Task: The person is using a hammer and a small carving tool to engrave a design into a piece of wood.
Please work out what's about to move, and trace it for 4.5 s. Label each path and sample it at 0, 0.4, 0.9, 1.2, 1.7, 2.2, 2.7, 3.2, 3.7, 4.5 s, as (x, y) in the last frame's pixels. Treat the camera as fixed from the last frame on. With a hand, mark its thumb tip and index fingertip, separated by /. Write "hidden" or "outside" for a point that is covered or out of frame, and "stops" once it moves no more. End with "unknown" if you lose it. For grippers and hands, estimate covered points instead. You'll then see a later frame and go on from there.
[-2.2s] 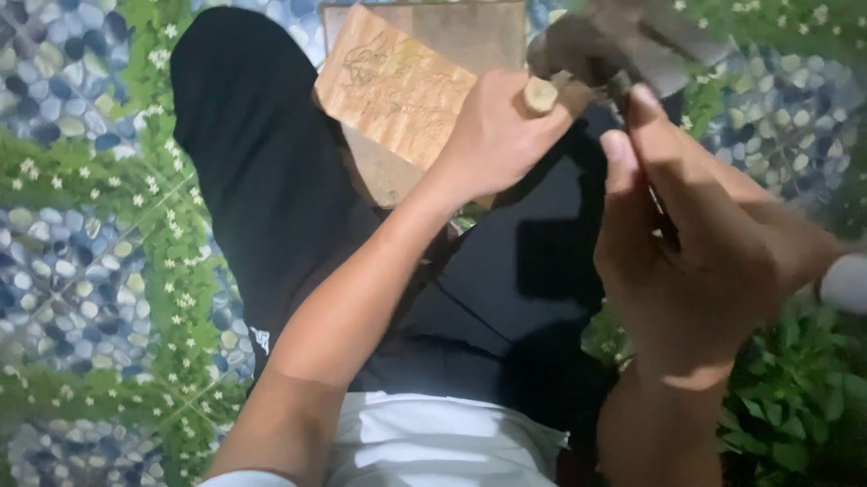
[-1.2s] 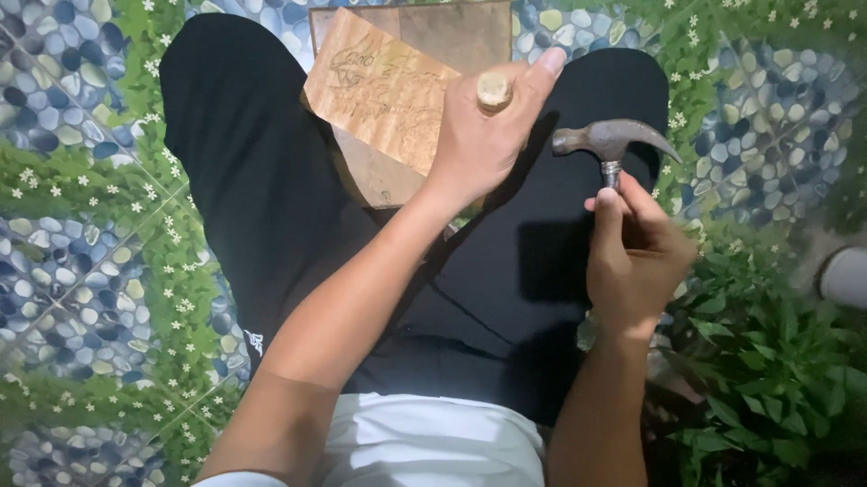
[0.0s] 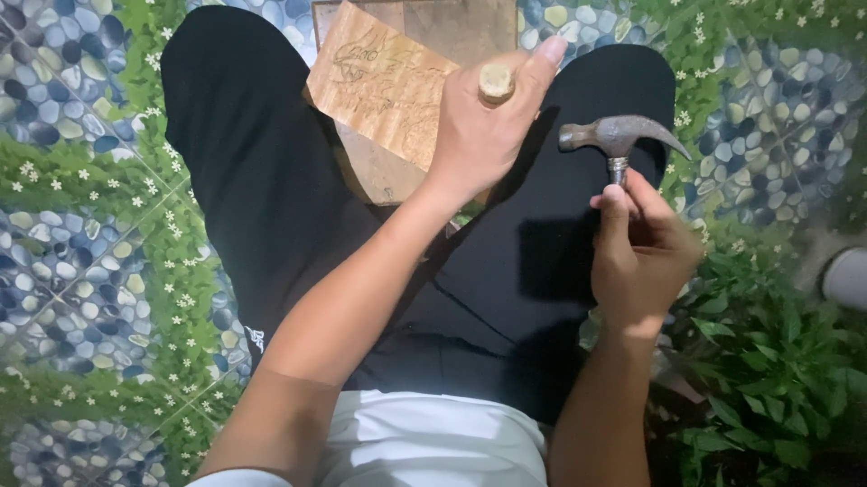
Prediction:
metal claw hammer: (618, 166) (617, 166) (633, 156) (787, 87) (709, 99) (667, 103) (694, 144) (692, 145) (697, 134) (722, 137)
wooden-handled carving tool: (496, 82) (495, 83) (495, 80) (494, 78) (529, 91) (531, 105) (502, 83) (508, 86) (537, 102) (553, 104)
left hand: (555, 51)/(494, 112) (555, 50)/(499, 111) (551, 50)/(500, 114) (550, 49)/(493, 111) (578, 70)/(530, 123) (579, 90)/(549, 135) (554, 51)/(496, 114) (561, 57)/(499, 115) (590, 82)/(529, 132) (593, 99)/(555, 134)
right hand: (615, 189)/(623, 164) (614, 190)/(629, 165) (629, 184)/(653, 157) (781, 143)/(824, 104) (685, 164)/(714, 131) (651, 169)/(649, 143) (687, 178)/(710, 161) (688, 172)/(704, 166) (697, 165)/(703, 158) (689, 220)/(722, 204)

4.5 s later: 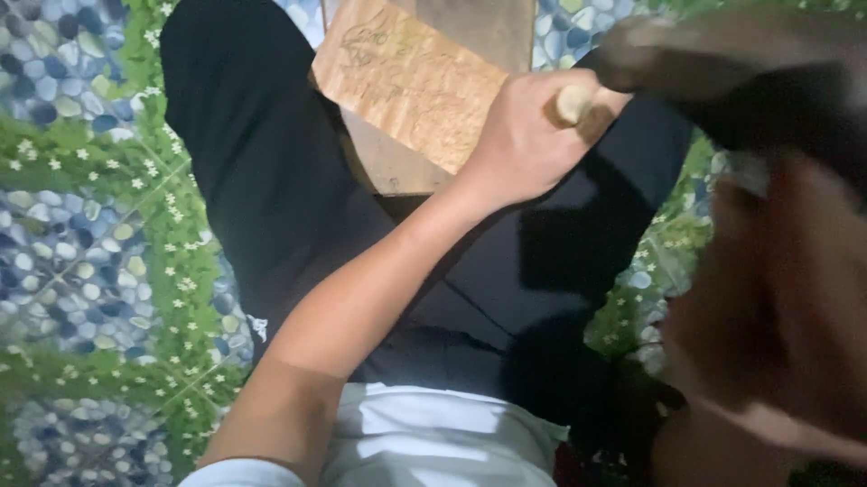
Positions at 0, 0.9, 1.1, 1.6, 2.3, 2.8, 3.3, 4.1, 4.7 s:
metal claw hammer: (752, 142) (746, 171) (773, 150) (682, 134) (722, 148) (717, 161) (727, 140) (696, 112) (733, 168)
wooden-handled carving tool: (572, 104) (546, 99) (544, 95) (547, 95) (536, 93) (532, 94) (532, 93) (542, 104) (531, 90)
left hand: (616, 100)/(572, 134) (607, 83)/(535, 129) (606, 74)/(536, 127) (592, 91)/(551, 139) (595, 70)/(528, 123) (591, 68)/(521, 121) (588, 67)/(526, 125) (572, 100)/(531, 132) (592, 60)/(522, 119)
right hand: (712, 227)/(751, 212) (726, 208)/(775, 201) (759, 187)/(795, 188) (666, 181)/(671, 144) (703, 191)/(724, 171) (695, 197)/(736, 187) (696, 179)/(735, 150) (699, 133)/(693, 133) (713, 201)/(752, 181)

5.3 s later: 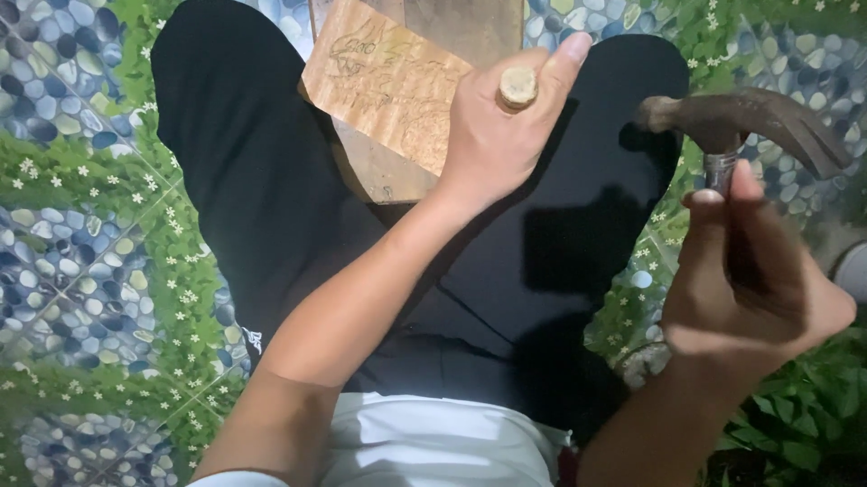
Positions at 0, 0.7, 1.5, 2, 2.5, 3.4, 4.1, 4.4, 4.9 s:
metal claw hammer: (719, 165) (806, 105) (690, 127) (509, 215) (546, 227) (635, 157) (523, 316) (555, 307) (665, 266)
wooden-handled carving tool: (518, 87) (520, 91) (534, 98) (465, 69) (468, 63) (487, 54) (527, 78) (554, 71) (555, 80)
light wood plank with drawn design: (413, 97) (413, 97) (413, 97) (433, 98) (438, 89) (441, 60) (448, 65) stops
left hand: (580, 53)/(512, 115) (580, 57)/(512, 117) (555, 105)/(525, 125) (525, 27)/(472, 106) (531, 22)/(478, 103) (563, 9)/(517, 95) (599, 54)/(527, 109) (625, 47)/(544, 94) (622, 56)/(553, 102)
right hand: (708, 193)/(740, 177) (757, 167)/(793, 152) (675, 183)/(679, 173) (522, 233)/(514, 220) (559, 262)/(547, 228) (619, 179)/(644, 153) (552, 372)/(550, 363) (571, 368)/(551, 362) (662, 345)/(645, 337)

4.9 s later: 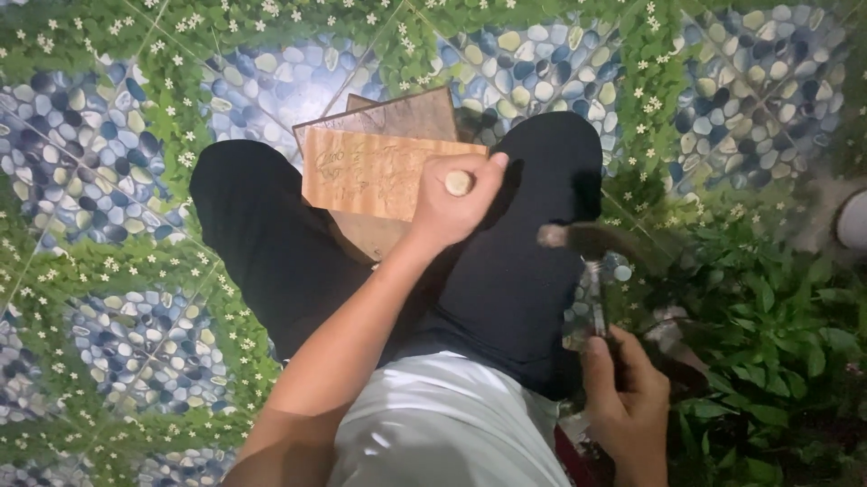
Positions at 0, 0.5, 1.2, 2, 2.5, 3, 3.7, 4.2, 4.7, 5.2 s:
metal claw hammer: (593, 281) (574, 268) (544, 258) (584, 262) (576, 257) (566, 249) (513, 257) (569, 247) (567, 248) (528, 262)
wooden-handled carving tool: (459, 183) (485, 179) (482, 184) (445, 179) (445, 175) (454, 178) (459, 181) (449, 188) (444, 183) (453, 185)
left hand: (502, 158)/(461, 197) (525, 167)/(480, 196) (520, 178)/(482, 205) (480, 168)/(450, 200) (481, 161)/(450, 195) (488, 161)/(452, 197) (505, 169)/(472, 205) (482, 167)/(450, 207) (478, 170)/(452, 204) (497, 170)/(449, 201)
right hand: (596, 346)/(587, 339) (582, 319)/(579, 301) (557, 307)/(559, 282) (587, 330)/(606, 301) (580, 328)/(600, 297) (573, 324)/(594, 291) (538, 313)/(538, 280) (576, 320)/(594, 286) (574, 323)/(592, 287) (543, 310)/(540, 283)

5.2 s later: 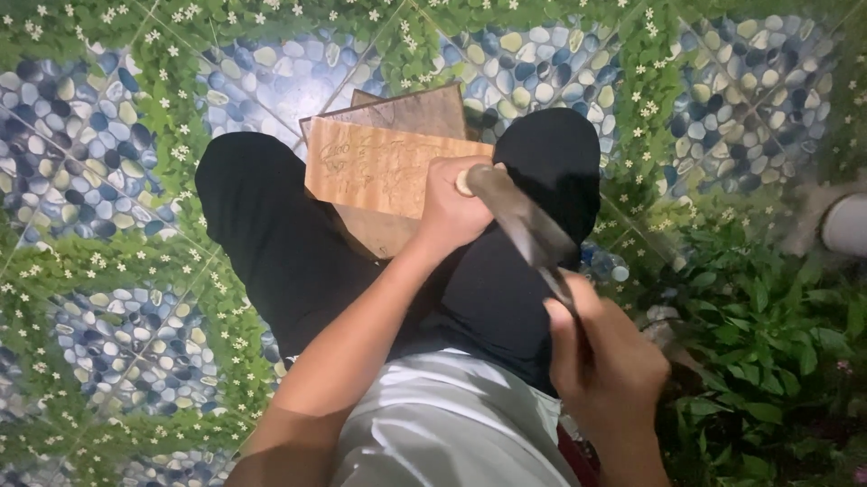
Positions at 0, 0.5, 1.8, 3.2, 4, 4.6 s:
metal claw hammer: (545, 260) (549, 270) (568, 249) (588, 236) (536, 257) (589, 237)
left hand: (510, 168)/(462, 198) (513, 170)/(482, 209) (488, 170)/(462, 204) (483, 167)/(458, 198) (508, 179)/(503, 197) (492, 166)/(467, 198)
right hand: (560, 308)/(557, 281) (571, 337)/(574, 306) (583, 313)/(581, 290) (599, 306)/(604, 273) (560, 308)/(571, 278) (600, 306)/(610, 275)

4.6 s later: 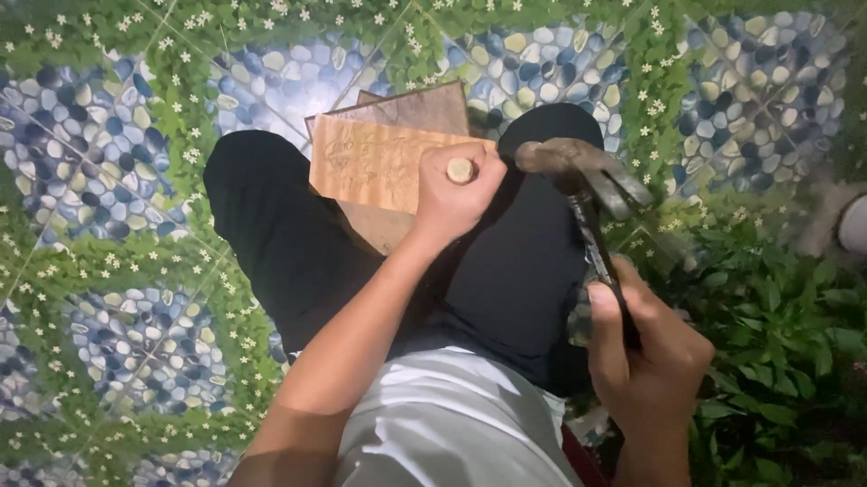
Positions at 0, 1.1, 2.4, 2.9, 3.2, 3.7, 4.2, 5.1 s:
metal claw hammer: (588, 227) (556, 229) (538, 247) (566, 228) (562, 230) (541, 247) (530, 249) (536, 236)
left hand: (492, 159)/(466, 190) (491, 171)/(467, 194) (488, 174)/(464, 191) (494, 170)/(470, 202) (484, 164)/(462, 196) (483, 174)/(458, 192) (496, 171)/(477, 198) (492, 166)/(488, 179)
right hand: (600, 296)/(610, 266) (578, 287)/(580, 256) (563, 301)/(566, 266) (584, 293)/(584, 286) (579, 295)/(580, 268) (563, 296)/(555, 272) (553, 300)/(561, 263) (561, 284)/(560, 257)

